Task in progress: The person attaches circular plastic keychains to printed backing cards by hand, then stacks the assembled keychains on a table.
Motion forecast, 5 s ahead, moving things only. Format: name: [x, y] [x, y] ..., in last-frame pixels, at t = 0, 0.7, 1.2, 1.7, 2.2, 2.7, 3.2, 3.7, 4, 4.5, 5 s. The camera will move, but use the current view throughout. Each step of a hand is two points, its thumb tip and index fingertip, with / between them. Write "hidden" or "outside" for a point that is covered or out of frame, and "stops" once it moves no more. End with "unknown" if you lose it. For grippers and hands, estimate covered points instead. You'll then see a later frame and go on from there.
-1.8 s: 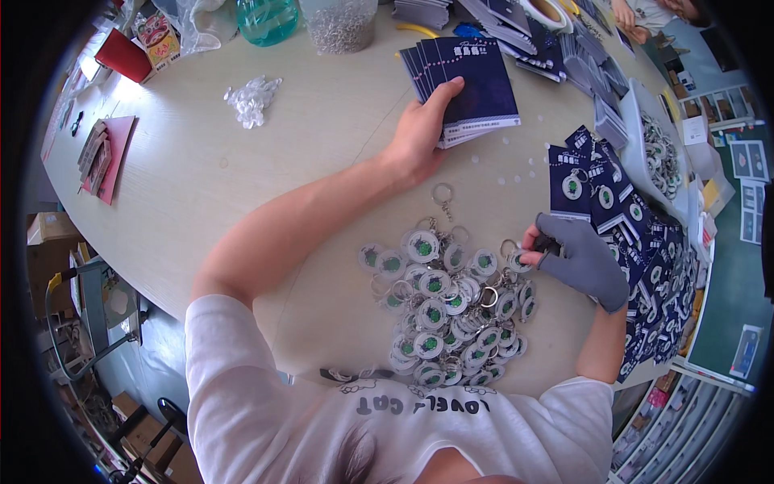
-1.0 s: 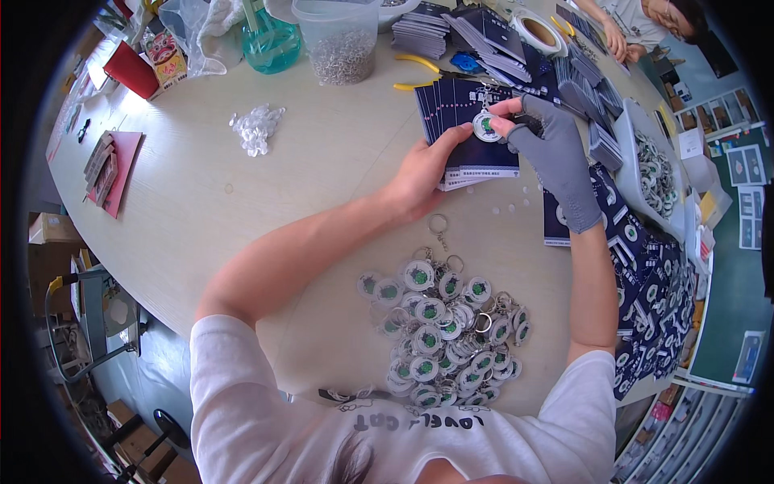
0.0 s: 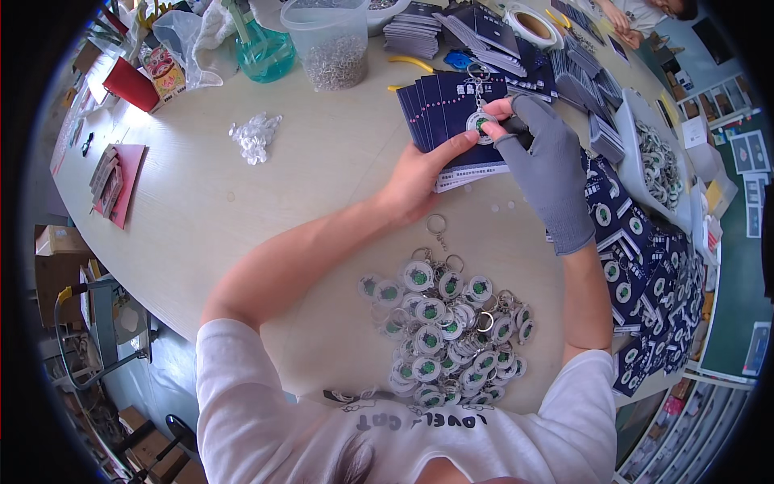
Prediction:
stack of navy backing cards: [450, 123] [460, 131] [461, 130] [443, 119] [412, 103] [389, 89] [375, 74] [453, 112] [464, 123] [457, 116] [460, 123]
round plastic keychain: [481, 127] [484, 135] [556, 129] hidden hidden hidden hidden hidden hidden hidden hidden
navy backing card: [476, 121] [483, 126] [553, 127] hidden hidden hidden hidden hidden hidden hidden hidden
navy backing card: hidden hidden [474, 127] [458, 117] [427, 98] [408, 81] [398, 64] [473, 111] [486, 124] [476, 116] [482, 123]
pile of carded keychains: [647, 276] [647, 276] [647, 276] [647, 276] [644, 269] [630, 269] [643, 272] stops
left hand: [474, 135]/[476, 124] [475, 142]/[479, 129] [460, 129]/[479, 131] [452, 123]/[454, 121] [420, 107]/[412, 112] [407, 98]/[399, 92] [388, 80]/[380, 72] [454, 114]/[460, 108] [471, 136]/[471, 122] stops
right hand: [490, 123]/[494, 110] [490, 130]/[489, 139] [567, 137]/[560, 122] [525, 181]/[527, 160] [576, 153]/[572, 138] [538, 160]/[532, 134] [534, 94]/[526, 83] [535, 115]/[536, 109] [500, 138]/[511, 131] [497, 147]/[507, 133] [490, 136]/[503, 126]

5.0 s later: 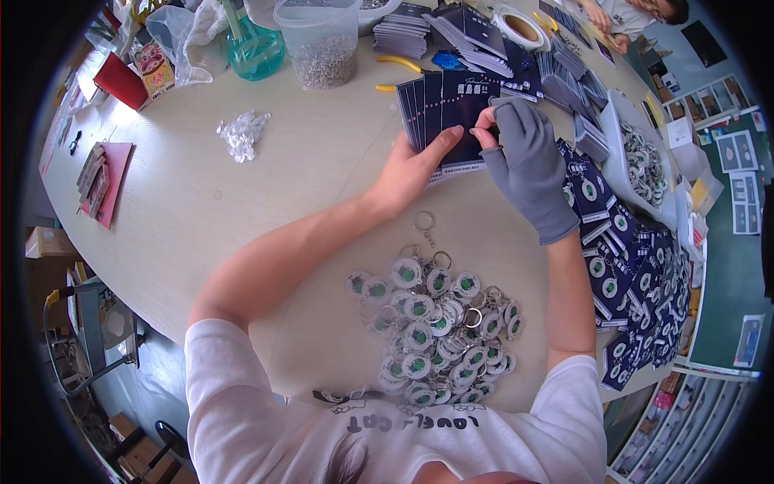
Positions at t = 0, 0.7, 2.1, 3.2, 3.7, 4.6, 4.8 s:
stack of navy backing cards: [447, 121] [422, 100] [458, 135] [466, 140] [462, 133] [472, 143] [435, 106]
round plastic keychain: hidden [409, 269] [484, 141] [489, 152] [586, 191] hidden hidden
navy backing card: [469, 121] [438, 94] [479, 136] [487, 143] [584, 189] hidden hidden
navy backing card: hidden hidden hidden hidden [480, 132] [491, 146] [451, 100]
left hand: [459, 130]/[461, 121] [431, 101]/[431, 98] [464, 138]/[471, 138] [475, 158]/[477, 140] [457, 137]/[465, 136] [474, 161]/[480, 157] [436, 109]/[442, 107]
right hand: [477, 134]/[490, 124] [422, 269]/[423, 250] [510, 164]/[502, 145] [495, 148]/[488, 146] [595, 183]/[596, 164] [498, 157]/[507, 151] [501, 159]/[505, 145]

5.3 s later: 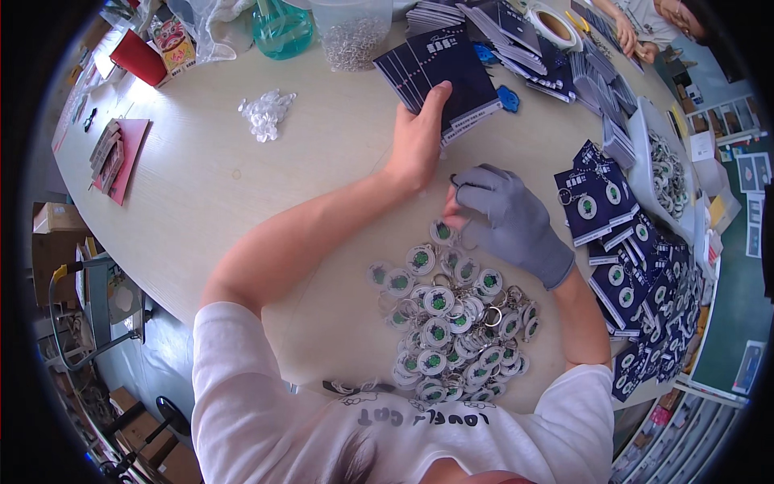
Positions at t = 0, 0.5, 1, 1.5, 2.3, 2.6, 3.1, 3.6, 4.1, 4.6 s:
stack of navy backing cards: [440, 81] [430, 78] [479, 113] [496, 144] [487, 129] [488, 129] [495, 138] [485, 133] [492, 132] [503, 139]
round plastic keychain: [444, 231] [447, 235] [521, 199] [524, 128] [519, 134] [516, 135] [520, 151] [542, 140] [584, 205] [584, 205]
navy backing card: [456, 76] [446, 74] [494, 111] [513, 148] [508, 129] [508, 128] [516, 138] [537, 133] [580, 204] [580, 204]
left hand: [446, 83]/[443, 80] [439, 76]/[439, 74] [477, 106]/[483, 105] [499, 146]/[503, 147] [495, 132]/[504, 130] [509, 139]/[511, 129] [509, 150]/[511, 134] [491, 135]/[507, 139] [491, 133]/[491, 131] [500, 141]/[509, 146]
right hand: [450, 226]/[455, 204] [465, 217]/[471, 193] [538, 208]/[536, 197] [535, 144]/[542, 135] [536, 167]/[531, 145] [531, 167]/[530, 149] [527, 151]/[523, 137] [554, 142]/[551, 144] [595, 155]/[604, 149] [527, 153]/[539, 149]

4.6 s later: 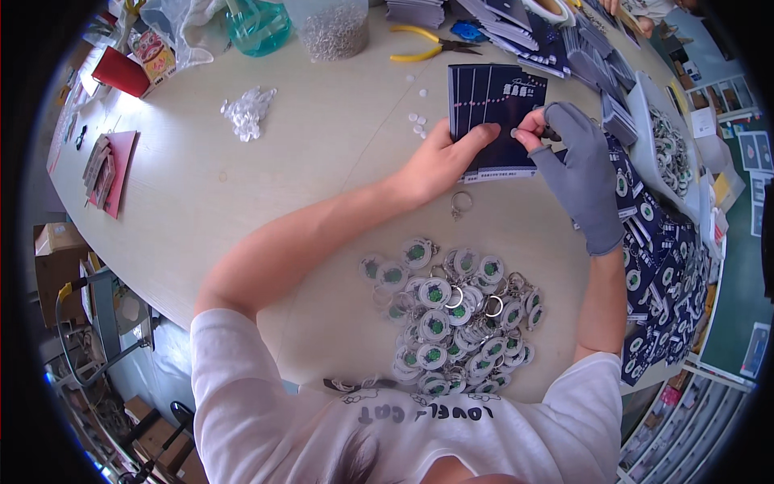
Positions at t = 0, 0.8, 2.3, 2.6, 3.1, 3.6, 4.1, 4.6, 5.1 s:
stack of navy backing cards: [495, 121] [491, 116] [431, 52] [450, 72] [444, 63] [472, 90] [492, 119] [497, 136] [492, 136]
round plastic keychain: hidden hidden hidden hidden hidden hidden [535, 256] [538, 158] [521, 149]
navy backing card: [512, 123] [510, 118] [437, 46] [455, 69] [451, 61] [492, 95] [515, 126] [522, 144] [522, 145]
pile of round keychains: [455, 316] [455, 316] [455, 316] [455, 316] [455, 316] [435, 282] stops
left hand: [491, 123]/[502, 128] [488, 120]/[495, 117] [435, 57]/[445, 62] [455, 73]/[467, 78] [443, 55]/[451, 59] [466, 85]/[472, 78] [486, 116]/[495, 112] [500, 135]/[504, 131] [497, 133]/[500, 129]
right hand: [522, 134]/[534, 129] [519, 131]/[529, 119] [578, 36]/[573, 40] outside [496, 202]/[470, 122] [449, 340]/[432, 303] [546, 265]/[552, 245] [564, 145]/[560, 145] [533, 135]/[537, 133]

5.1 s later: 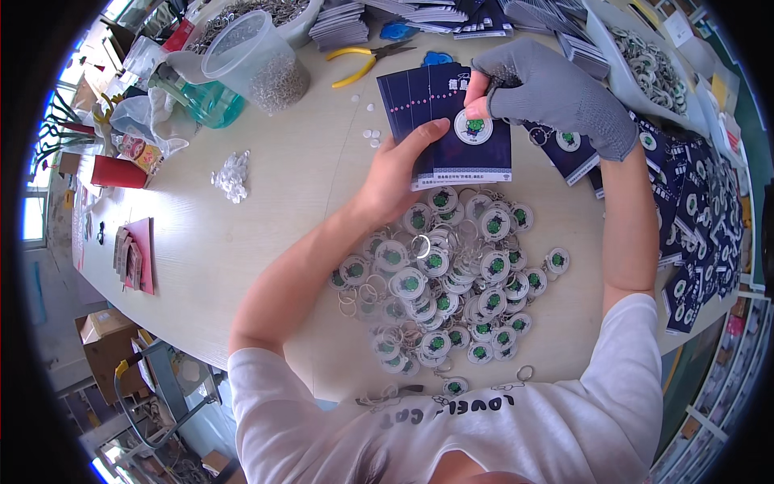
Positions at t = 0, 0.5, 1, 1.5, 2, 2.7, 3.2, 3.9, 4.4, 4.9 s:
stack of navy backing cards: [443, 123] [432, 119] [430, 113] [442, 109] [437, 107] [399, 95] [430, 101] [407, 98] [414, 102] [426, 111]
round plastic keychain: [473, 126] [465, 122] [463, 115] [561, 141] [561, 141] [561, 141] [561, 141] hidden hidden hidden
round plastic keychain: [495, 224] [495, 224] [495, 224] [495, 224] [495, 224] [485, 215] [451, 60] [440, 93] [443, 104] [509, 84]
navy backing card: [470, 122] [461, 115] [456, 111] [550, 139] [550, 139] [550, 139] [550, 139] hidden hidden hidden
navy backing card: hidden hidden hidden [463, 107] [458, 104] [415, 84] [449, 97] [432, 87] [437, 95] [507, 77]
left hand: [442, 120]/[451, 113] [457, 129]/[452, 106] [446, 124]/[450, 105] [442, 116]/[453, 110] [435, 114]/[449, 106] [393, 91]/[401, 87] [425, 102]/[438, 97] [421, 100]/[432, 91] [436, 111]/[439, 94] [423, 111]/[445, 103]
right hand: [474, 108]/[482, 103] [463, 110]/[483, 85] [462, 114]/[470, 104] [583, 95]/[593, 77] [471, 117]/[482, 104] [503, 220]/[493, 196] [476, 66]/[463, 53] [454, 95]/[454, 79] [451, 88]/[464, 65] [522, 84]/[516, 70]

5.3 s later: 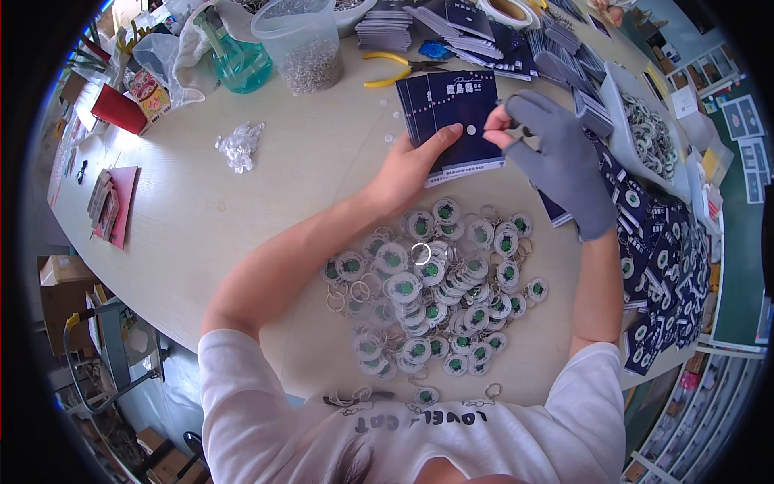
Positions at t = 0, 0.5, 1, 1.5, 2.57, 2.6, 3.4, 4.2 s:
stack of navy backing cards: [451, 125] [446, 125] [420, 104] [443, 113] [448, 125] [447, 125] [456, 131] [467, 133]
round plastic keychain: [507, 242] [507, 242] [508, 243] [542, 200] [469, 123] [469, 124] [487, 134] hidden
navy backing card: [466, 121] [463, 122] [431, 100] [454, 109] [465, 120] [465, 121] [485, 124] [562, 213]
left hand: [459, 128]/[466, 122] [452, 122]/[461, 117] [420, 96]/[426, 96] [442, 107]/[453, 106] [458, 120]/[468, 122] [460, 122]/[469, 122] [472, 144]/[481, 132] [473, 140]/[482, 133]
right hand: [501, 135]/[510, 122] [496, 142]/[504, 126] [520, 245]/[517, 226] [550, 189]/[539, 181] [496, 146]/[481, 125] [496, 146]/[481, 125] [495, 131]/[488, 125] [516, 142]/[527, 133]

